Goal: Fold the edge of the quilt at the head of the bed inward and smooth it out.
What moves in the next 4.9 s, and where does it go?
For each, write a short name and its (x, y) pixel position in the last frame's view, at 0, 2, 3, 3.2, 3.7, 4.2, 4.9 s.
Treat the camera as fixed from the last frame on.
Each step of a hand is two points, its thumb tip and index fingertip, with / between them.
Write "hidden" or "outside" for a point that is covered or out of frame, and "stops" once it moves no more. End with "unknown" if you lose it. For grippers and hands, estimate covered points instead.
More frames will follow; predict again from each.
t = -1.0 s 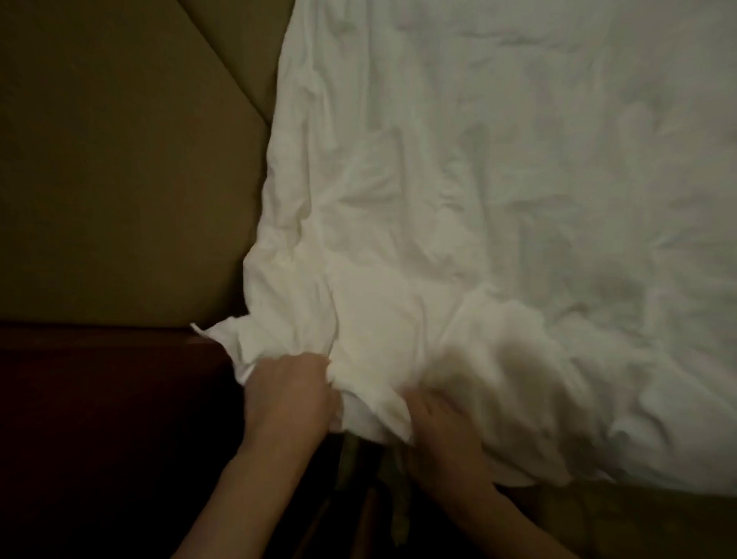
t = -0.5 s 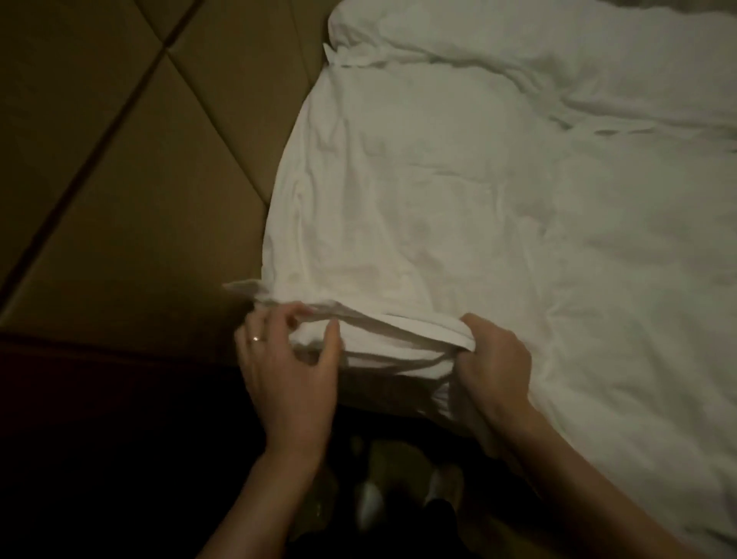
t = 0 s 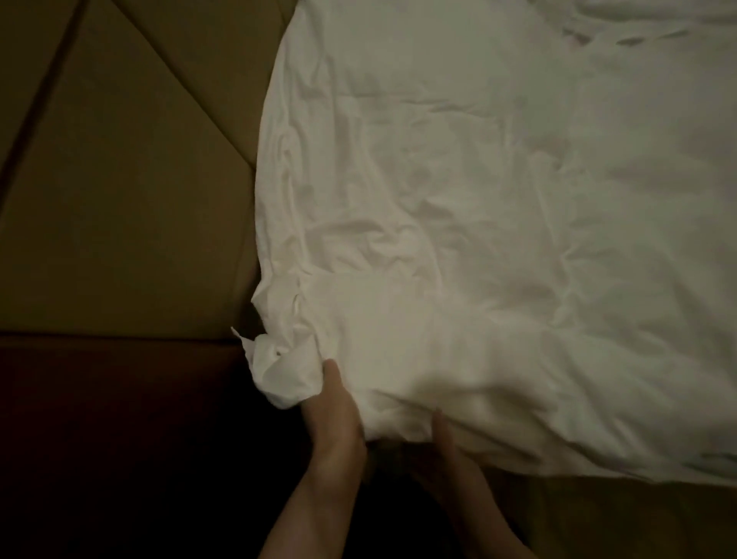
white quilt: (507, 242) (537, 11) outside outside (576, 12) (619, 30) outside
left hand: (329, 357)/(306, 347) outside outside outside (554, 39)/(558, 14) (558, 35)/(536, 39) outside
right hand: (436, 414)/(412, 426) (577, 26)/(597, 11) outside outside (590, 75)/(600, 47) (671, 59)/(674, 56) outside

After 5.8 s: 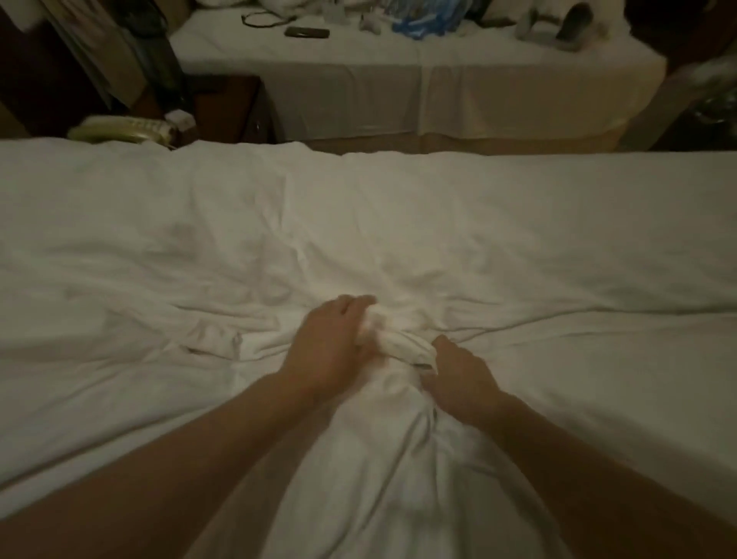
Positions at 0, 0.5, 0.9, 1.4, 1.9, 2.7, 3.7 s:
white quilt: (391, 323) (523, 322) (563, 313) (673, 305) (721, 306) outside outside
left hand: (378, 337)/(373, 301) (493, 327)/(466, 325) (550, 349)/(547, 314) (647, 280)/(604, 305) outside/(697, 330) outside outside
right hand: (423, 375)/(434, 352) (657, 296)/(637, 295) (602, 364)/(621, 334) outside outside outside outside

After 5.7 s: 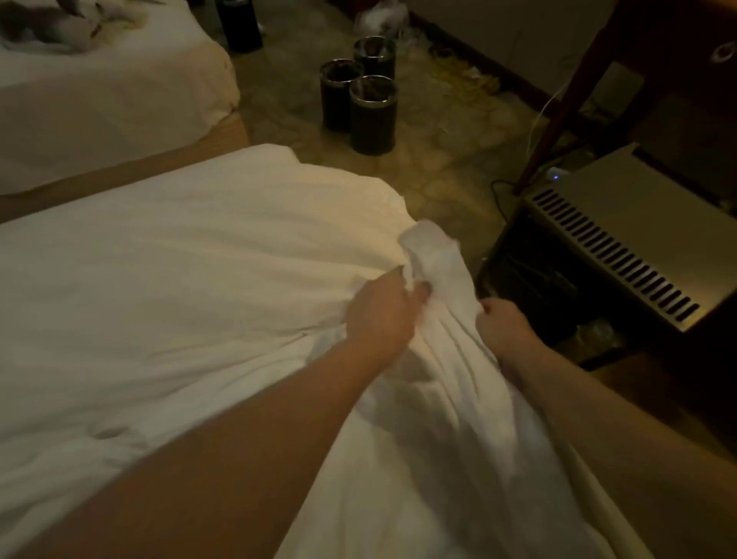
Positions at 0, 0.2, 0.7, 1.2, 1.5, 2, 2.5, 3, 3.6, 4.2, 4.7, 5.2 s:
white quilt: (265, 334) (333, 365) (400, 374) (464, 406) (468, 439) (494, 485) (508, 509) (483, 486) (357, 422) (232, 495) (141, 546) outside
left hand: (424, 273)/(408, 274) (405, 245)/(396, 268) (440, 290)/(424, 287) (584, 405)/(542, 385) (581, 411)/(558, 401) (646, 501)/(645, 464) (665, 463)/(642, 459) (620, 476)/(617, 430) (403, 430)/(419, 387) (241, 510)/(255, 448) (135, 518)/(153, 451) outside
right hand: (466, 312)/(462, 317) (484, 353)/(487, 353) (528, 392)/(541, 402) (670, 513)/(659, 511) (674, 482)/(671, 491) outside (691, 507)/(647, 530) outside/(705, 558) (404, 504)/(408, 457) outside/(320, 547) outside outside

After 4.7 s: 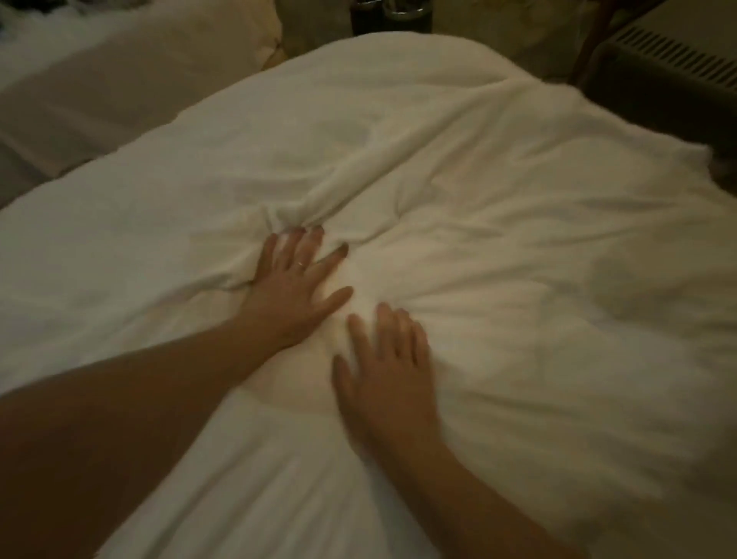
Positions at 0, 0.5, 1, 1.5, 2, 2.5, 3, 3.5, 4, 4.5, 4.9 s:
white quilt: (357, 300) (298, 319) (197, 405) (184, 385) (92, 454) outside outside outside outside outside outside
left hand: (343, 288)/(342, 245) (352, 369)/(370, 329) (134, 395)/(166, 355) (170, 446)/(180, 384) (98, 458)/(96, 403) outside outside outside outside outside outside
right hand: (342, 359)/(358, 317) (316, 431)/(343, 382) outside/(334, 507) outside outside/(165, 533) outside outside outside outside outside outside

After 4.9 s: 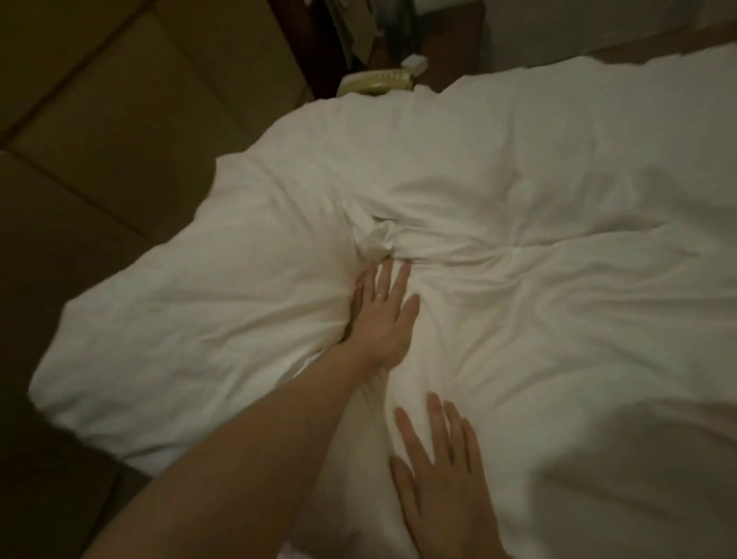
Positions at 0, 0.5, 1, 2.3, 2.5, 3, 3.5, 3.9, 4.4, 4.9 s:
white quilt: (443, 300) (382, 309) (270, 295) (308, 321) (315, 319) (397, 323) (430, 320) (328, 264) (289, 236) (306, 236)
left hand: (414, 298)/(403, 264) (228, 343)/(218, 305) (179, 366)/(136, 351) (286, 420)/(246, 406) (269, 446)/(245, 430) (456, 527)/(424, 466) (492, 503)/(476, 439) (267, 357)/(268, 325) (232, 266)/(203, 261) (263, 276)/(240, 263)
right hand: (396, 451)/(402, 411) (233, 401)/(250, 356) (161, 260)/(195, 192) (302, 295)/(287, 276) (270, 314)/(262, 289) (326, 412)/(310, 377) (369, 360)/(354, 320) (349, 255)/(350, 238) (234, 220)/(242, 217) (277, 213)/(257, 207)

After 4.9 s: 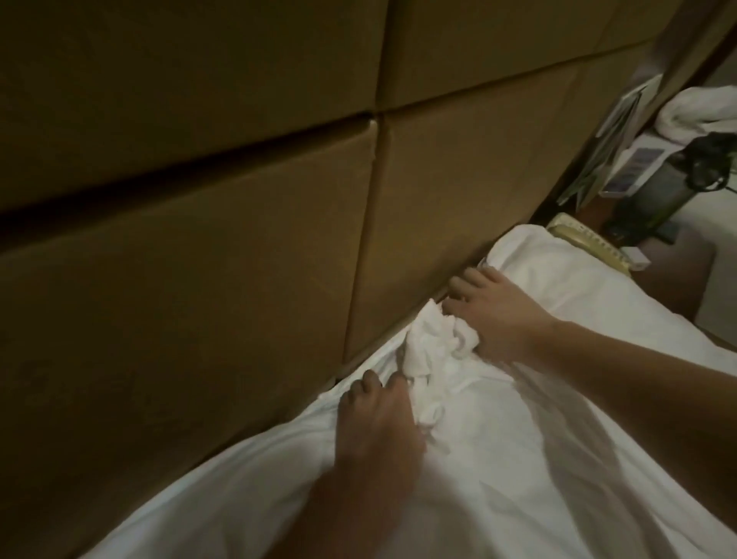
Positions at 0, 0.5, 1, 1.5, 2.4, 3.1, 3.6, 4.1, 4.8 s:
white quilt: (507, 426) (606, 499) outside hidden hidden hidden hidden hidden outside
left hand: (420, 431)/(395, 377) (523, 540)/(496, 488) (496, 499)/(484, 467) unknown
right hand: (466, 341)/(444, 309) (543, 354)/(537, 342) (558, 409)/(551, 380) outside unknown

